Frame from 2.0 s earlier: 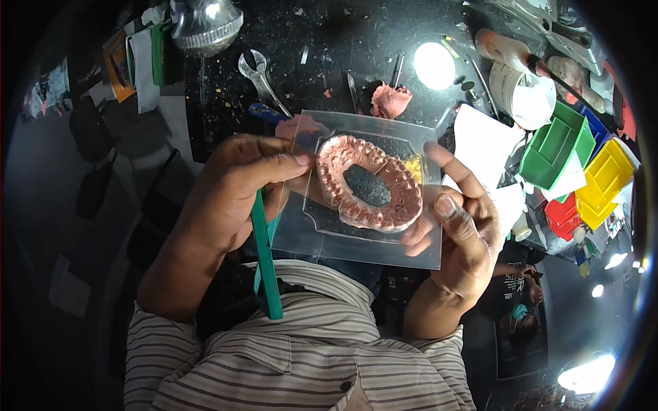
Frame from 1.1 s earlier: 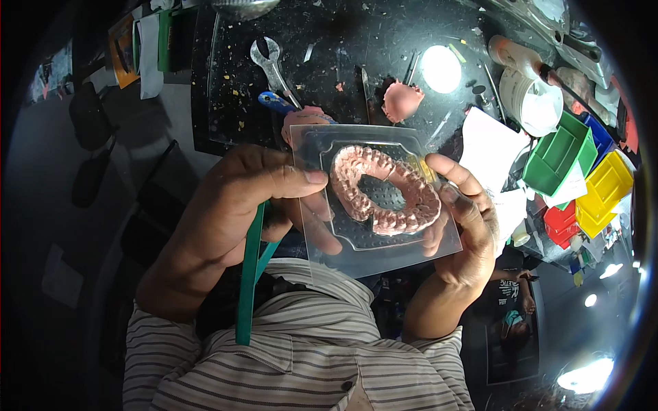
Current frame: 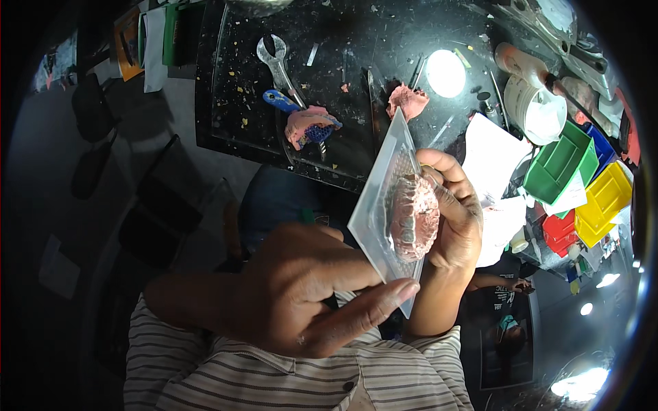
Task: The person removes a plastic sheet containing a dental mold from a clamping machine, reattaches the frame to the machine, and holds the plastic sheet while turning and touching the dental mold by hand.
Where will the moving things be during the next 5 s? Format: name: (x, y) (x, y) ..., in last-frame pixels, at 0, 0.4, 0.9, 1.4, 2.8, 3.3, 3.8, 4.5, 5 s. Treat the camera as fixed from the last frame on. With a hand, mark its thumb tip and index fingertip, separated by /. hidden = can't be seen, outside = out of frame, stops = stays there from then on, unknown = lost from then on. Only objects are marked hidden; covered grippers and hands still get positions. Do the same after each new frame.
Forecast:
clear plastic sheet with pink dental mold: (403, 214) (410, 216) (397, 187) (381, 176) (375, 171) (380, 179) (379, 178) (393, 174) (379, 178)
green square frame: (321, 220) (315, 213) (291, 269) (281, 249) (290, 229) (288, 250) (295, 243) (301, 262) (252, 296)
left hand: (400, 295)/(389, 288) (410, 309)/(399, 296) (334, 205)/(327, 222) (308, 171)/(309, 192) (312, 170)/(306, 182) (301, 198)/(301, 195) (306, 191)/(309, 187) (321, 182)/(318, 191) (250, 247)/(272, 228)
right hand: (430, 185)/(423, 152) (425, 178)/(415, 150) (465, 195)/(468, 164) (453, 204)/(455, 167) (435, 205)/(438, 178) (431, 200)/(430, 179) unknown

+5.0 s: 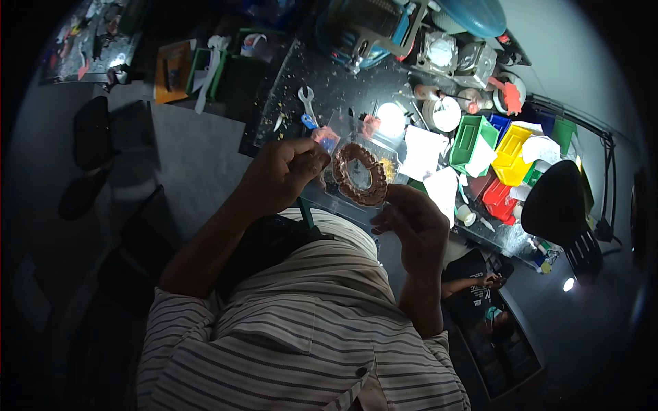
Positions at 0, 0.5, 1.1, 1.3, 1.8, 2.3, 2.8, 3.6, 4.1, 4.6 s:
clear plastic sheet with pink dental mold: (359, 173) (370, 113) (371, 108) (370, 104) (377, 112) stops
green square frame: (305, 211) (277, 116) (298, 22) (324, 31) (327, 28) (332, 23) (330, 26) (320, 26) (333, 18) (340, 15)
left hand: (319, 161)/(322, 162) (250, 80)/(257, 70) (283, 9)/(292, 2) (304, 17)/(314, 8) (306, 33)/(305, 21) (305, 34)/(302, 13) (305, 38)/(301, 16) (310, 28)/(306, 7) (311, 15)/(310, 3) (310, 10)/(312, 11)
right hand: (390, 210)/(390, 189) (388, 133)/(390, 127) (391, 123)/(399, 118) (366, 93)/(365, 91) (346, 75)/(339, 76) (348, 70)/(338, 72) (349, 67)/(335, 68) (369, 59)/(361, 74) (371, 88)/(366, 85) (403, 63)/(404, 66)

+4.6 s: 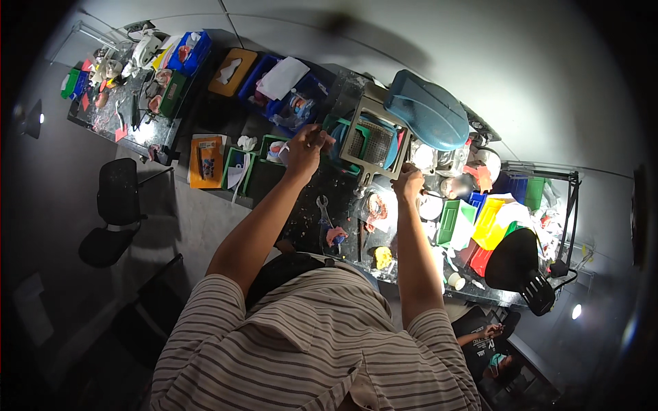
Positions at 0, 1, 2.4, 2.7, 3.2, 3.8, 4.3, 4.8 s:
green square frame: (350, 145) (371, 140) (375, 140) (375, 140) (375, 140) hidden hidden hidden
teal heater hood of forming machine: (429, 109) (429, 109) (429, 109) (429, 109) (430, 107) (408, 87) stops
left hand: (326, 131)/(327, 130) (339, 131)/(340, 129) (339, 138)/(348, 127) (331, 138)/(335, 118) (308, 138)/(303, 123) (294, 148)/(297, 139) (295, 145)/(321, 150) (296, 119)/(328, 125)
right hand: (396, 165)/(398, 166) (392, 165)/(392, 169) (395, 149)/(393, 155) (408, 156)/(415, 155) (451, 151)/(474, 127) (374, 207)/(389, 182) (360, 178)/(374, 169) (360, 149)/(376, 141)

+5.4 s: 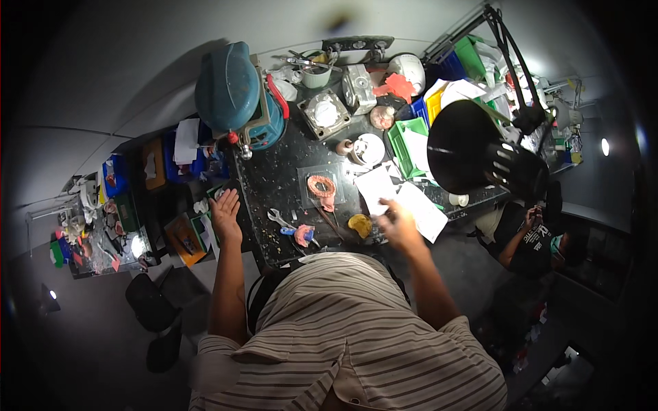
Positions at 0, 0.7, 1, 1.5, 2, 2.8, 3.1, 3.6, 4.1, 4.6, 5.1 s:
creased printed paper slip: (424, 212) (417, 209) (436, 209) (441, 218) (437, 214) (454, 206) (453, 206) (432, 203) stops
left hand: (209, 197)/(228, 187) (263, 230)/(269, 222) (322, 231)/(317, 224) (360, 230)/(334, 204) (356, 238)/(342, 223) (362, 283)/(357, 277) (354, 278)/(348, 272) (311, 232)/(305, 224) (320, 237)/(316, 227) (346, 247)/(343, 240) (366, 224)/(359, 204)
right hand: (375, 218)/(382, 203) (427, 202)/(428, 196) (443, 198)/(442, 195) (442, 201)/(441, 198) (436, 205)/(439, 192) (496, 189)/(501, 186) (492, 197)/(500, 190) (488, 192)/(500, 185) (488, 191)/(498, 186) (455, 219)/(468, 204) (424, 225)/(447, 201)

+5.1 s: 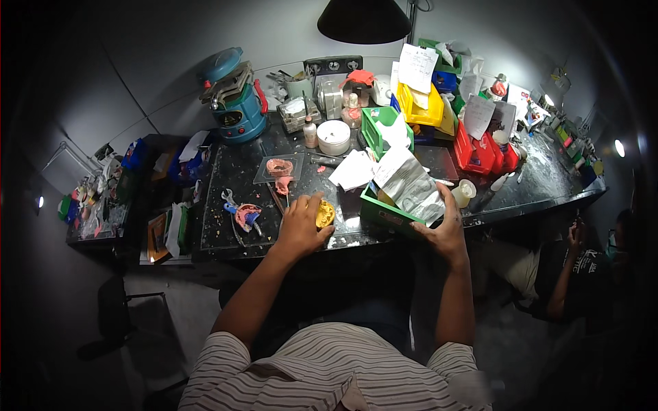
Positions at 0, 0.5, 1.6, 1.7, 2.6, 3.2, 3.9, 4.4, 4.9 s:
green plastic bin: (397, 209) (405, 215) (215, 164) (216, 164) (227, 161) stops
creased printed paper slip: (409, 185) (421, 188) (214, 139) (216, 140) (225, 146) stops
left hand: (333, 229)/(321, 195) (328, 226)/(314, 192) (342, 235)/(332, 202) (340, 235)/(328, 201) (336, 231)/(314, 193) (329, 233)/(308, 195) (324, 233)/(304, 199) (257, 180)/(252, 169) (261, 160)/(265, 151)
right hand: (413, 224)/(439, 184) (417, 225)/(451, 190) (218, 169)/(232, 142) (218, 171)/(232, 140) (314, 174)/(327, 183) (296, 179)/(291, 183) (318, 176)/(313, 179) (319, 181)/(326, 181) (330, 161)/(334, 158)

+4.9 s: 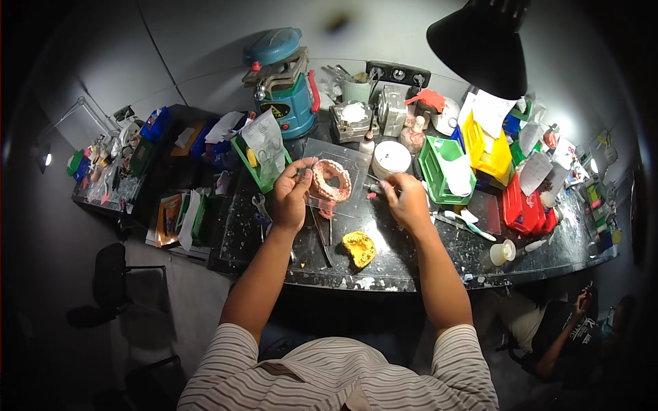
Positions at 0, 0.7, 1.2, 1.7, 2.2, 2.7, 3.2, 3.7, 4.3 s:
clear plastic sheet with pink dental mold: (331, 179) (344, 189) (341, 203) (339, 208) (341, 204) (347, 188) (346, 210) (359, 214) (351, 205)
left hand: (308, 171)/(314, 159) (320, 181)/(327, 167) (325, 184)/(334, 171) (329, 192)/(339, 180) (322, 192)/(339, 183) (328, 190)/(334, 199) (318, 199)/(339, 202) (325, 214)/(345, 196) (350, 223)/(344, 206)
right hand: (383, 186)/(387, 183) (371, 198)/(369, 198) (375, 217)/(373, 220) (373, 216)/(372, 225) (379, 205)/(372, 213) (384, 204)/(374, 198) (383, 199)/(378, 195) (384, 197)/(374, 195) (422, 192)/(389, 177)

